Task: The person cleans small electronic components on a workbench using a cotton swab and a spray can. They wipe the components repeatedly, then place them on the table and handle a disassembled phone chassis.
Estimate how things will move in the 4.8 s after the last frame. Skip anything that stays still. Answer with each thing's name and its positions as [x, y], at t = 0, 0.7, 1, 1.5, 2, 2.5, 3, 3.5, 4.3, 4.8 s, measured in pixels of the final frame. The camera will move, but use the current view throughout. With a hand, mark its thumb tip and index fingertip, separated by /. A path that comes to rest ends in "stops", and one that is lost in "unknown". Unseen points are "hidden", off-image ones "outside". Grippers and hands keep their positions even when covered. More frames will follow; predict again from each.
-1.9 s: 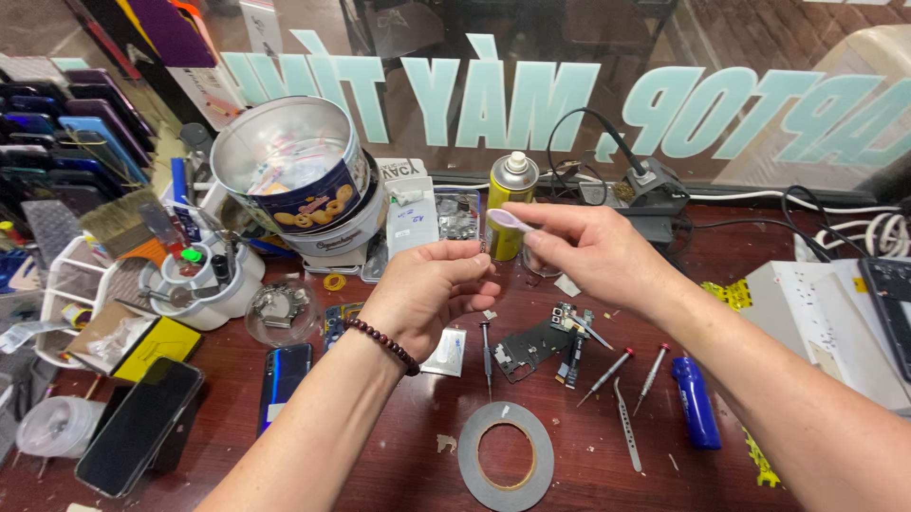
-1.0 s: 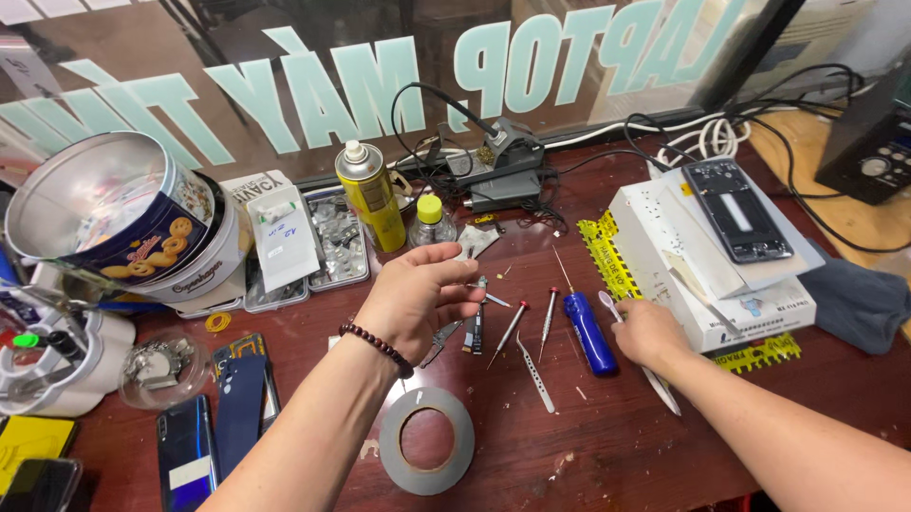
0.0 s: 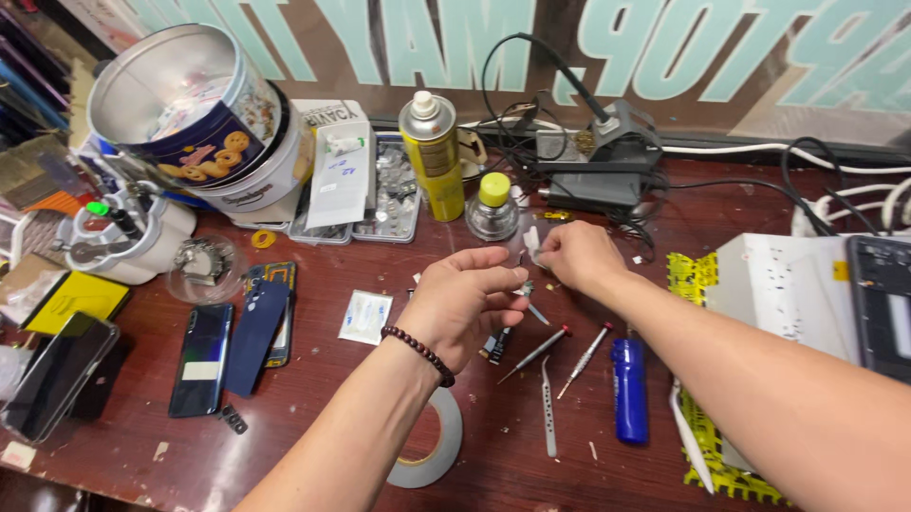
small phone circuit board: [524, 289] [743, 249] [782, 273] [780, 264] [790, 251] [772, 244] [776, 244] [768, 250] [761, 244] [761, 242]
small crumpled white wipe: [534, 246] outside outside outside outside outside outside outside outside outside
left hand: [519, 276]/[509, 255] [762, 271]/[739, 229] [800, 296]/[772, 249] [792, 288]/[747, 251] [784, 266]/[759, 249] [782, 263]/[746, 242] [790, 258]/[755, 243] [781, 264]/[753, 246] [776, 255]/[745, 241] [774, 251]/[743, 238]
right hand: [542, 256]/[549, 253] [833, 192]/[808, 183] [869, 204]/[831, 203] [862, 230]/[830, 231] [842, 255]/[823, 245] [824, 248]/[797, 246] [826, 251]/[796, 240] [797, 254]/[778, 245] [793, 246]/[789, 241] [781, 245]/[783, 238]

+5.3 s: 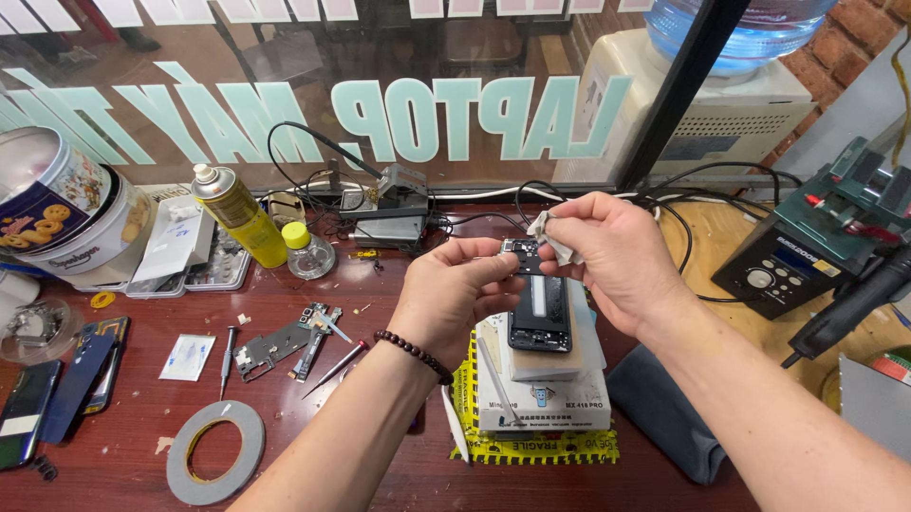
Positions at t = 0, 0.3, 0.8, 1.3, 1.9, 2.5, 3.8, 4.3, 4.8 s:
small phone circuit board: [518, 250] [516, 251] [504, 260] [501, 265] [508, 261] [509, 267] [483, 241] [502, 243] [519, 263]
small crumpled white wipe: [552, 238] [546, 253] [535, 263] [525, 271] [534, 280] [534, 285] [557, 263] [560, 260] [545, 261]
left hand: [508, 256]/[500, 250] [507, 257]/[501, 250] [481, 226]/[500, 258] [488, 223]/[486, 267] [498, 229]/[496, 264] [501, 239]/[500, 270] [463, 220]/[471, 242] [482, 240]/[494, 234] [528, 279]/[523, 248]
right hand: [552, 223]/[552, 215] [545, 237]/[539, 226] [529, 246]/[521, 239] [520, 260]/[512, 258] [518, 261]/[525, 256] [517, 264]/[526, 265] [543, 247]/[550, 243] [555, 240]/[543, 235] [542, 244]/[535, 236]

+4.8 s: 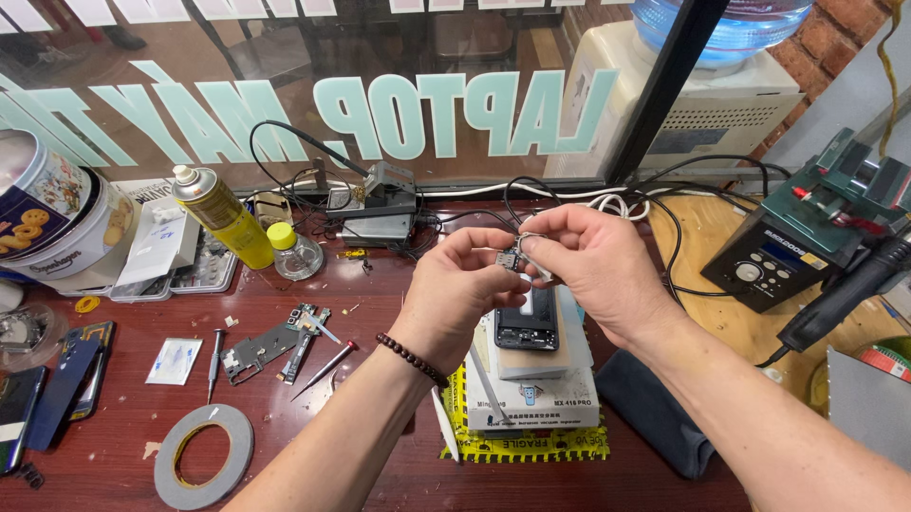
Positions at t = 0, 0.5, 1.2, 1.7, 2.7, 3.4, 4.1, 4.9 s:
small phone circuit board: [508, 260] [511, 252] [503, 253] [509, 256] [514, 249] [512, 251] [508, 249] [512, 241]
small crumpled white wipe: [534, 257] [539, 264] [529, 261] [530, 269] [542, 271] [538, 277] [532, 281] [538, 274]
left hand: [517, 276]/[512, 244] [511, 258]/[513, 236] [503, 262]/[505, 240] [516, 265]/[513, 245] [517, 260]/[513, 241] [520, 256]/[518, 245] [509, 256]/[508, 244] [511, 249]/[507, 237]

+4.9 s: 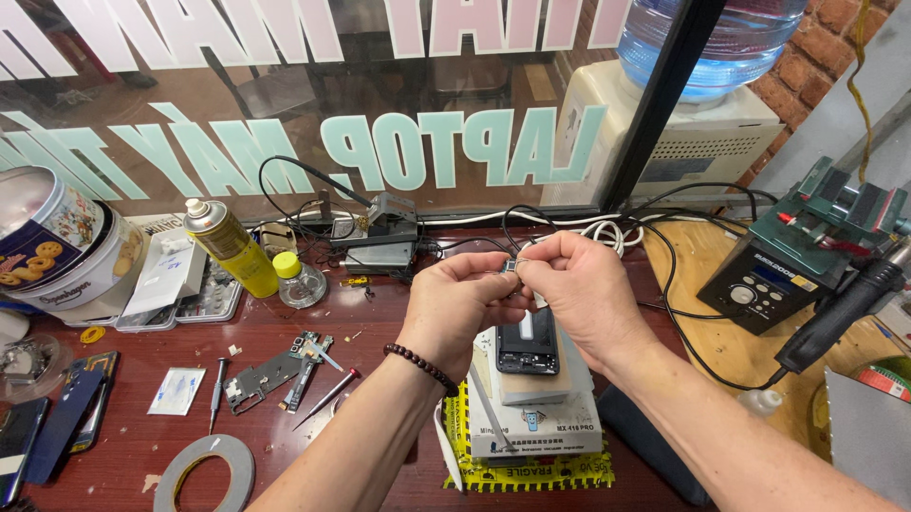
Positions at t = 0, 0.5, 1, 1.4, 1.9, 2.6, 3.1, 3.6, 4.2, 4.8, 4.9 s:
small phone circuit board: [511, 266] [513, 265] [510, 261] [508, 260] [510, 261] [506, 254] [518, 255] [515, 249] [514, 261] [329, 286] [333, 291]
small crumpled white wipe: [537, 297] [541, 289] [538, 288] [535, 292] [537, 289] [535, 282] [549, 252] [552, 252] hidden hidden hidden
left hand: [510, 273]/[506, 262] [511, 270]/[507, 258] [509, 269]/[508, 257] [509, 267]/[507, 256] [511, 267]/[509, 256] [507, 262]/[505, 250] [506, 260]/[513, 245] [504, 253]/[507, 239] [497, 251]/[518, 249] [310, 273]/[322, 282] [319, 279]/[337, 284]
right hand: [521, 265]/[520, 259] [522, 263]/[521, 257] [520, 261]/[519, 255] [521, 260]/[520, 253] [521, 259]/[518, 253] [517, 253]/[516, 248] [554, 231]/[546, 227] [562, 233]/[545, 236] [523, 251]/[512, 251] [451, 283]/[432, 279] [438, 306]/[429, 305]

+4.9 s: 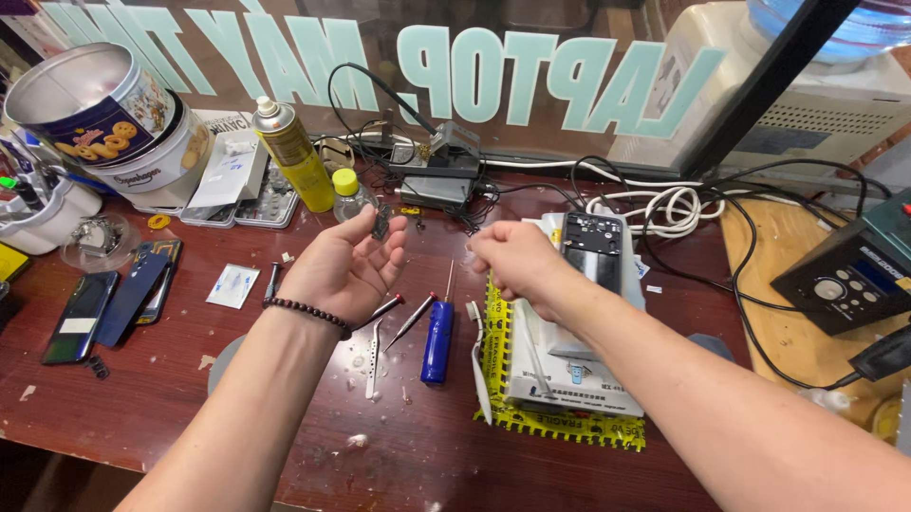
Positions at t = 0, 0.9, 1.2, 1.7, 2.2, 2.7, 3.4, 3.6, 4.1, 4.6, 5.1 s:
small phone circuit board: [380, 222] [391, 260] [435, 225] [503, 208] [510, 217] [510, 217] [523, 215] [519, 213] [517, 211] [522, 213] [516, 208]
curved metal tweezers: [373, 361] [407, 358] [432, 246] [511, 225] [526, 234] [512, 220] [511, 209] stops
left hand: [369, 208]/[384, 216] [380, 250]/[393, 238] [419, 217]/[433, 205] [488, 204]/[504, 185] [496, 213]/[506, 203] [505, 219]/[512, 207] [518, 219]/[525, 208] [516, 219]/[518, 208] [524, 219]/[522, 207] [521, 223]/[527, 212] [517, 216]/[515, 207]
right hand: [481, 255]/[471, 253] [428, 344]/[440, 343] [487, 232]/[479, 238] [520, 206]/[502, 208] [520, 214]/[503, 216] [521, 227]/[509, 222] [534, 223]/[517, 215] [535, 229]/[516, 225] [531, 231]/[518, 229] [529, 225]/[516, 222] [525, 222]/[512, 220]

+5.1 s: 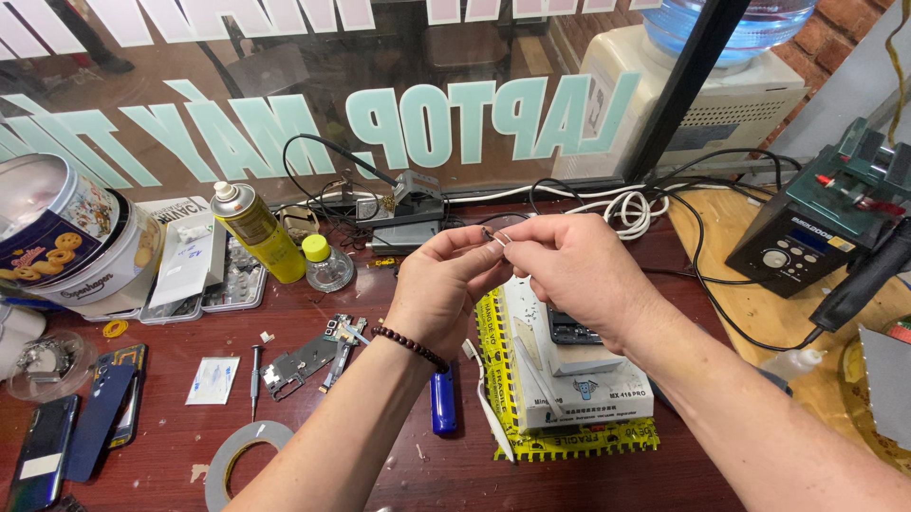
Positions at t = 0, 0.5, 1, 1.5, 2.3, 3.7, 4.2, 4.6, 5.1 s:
small phone circuit board: [490, 235] [492, 233] [500, 247] [503, 244] [504, 247] [502, 245] [502, 247] [506, 241] [503, 239]
curved metal tweezers: [507, 246] [508, 243] [510, 253] [516, 243] [514, 252] [515, 244] [515, 247] [527, 236] [519, 246]
left hand: [492, 243]/[488, 234] [494, 243]/[493, 233] [504, 261]/[500, 250] [505, 254]/[508, 247] [510, 259]/[507, 251] [503, 251]/[498, 243] [510, 256]/[503, 248] [508, 251]/[507, 241] [508, 248]/[506, 237]
right hand: [504, 247]/[489, 248] [508, 245]/[493, 248] [513, 258]/[504, 257] [522, 249]/[505, 250] [515, 255]/[504, 261] [517, 252]/[501, 245] [520, 255]/[504, 257] [531, 244]/[515, 246] [525, 256]/[508, 254]

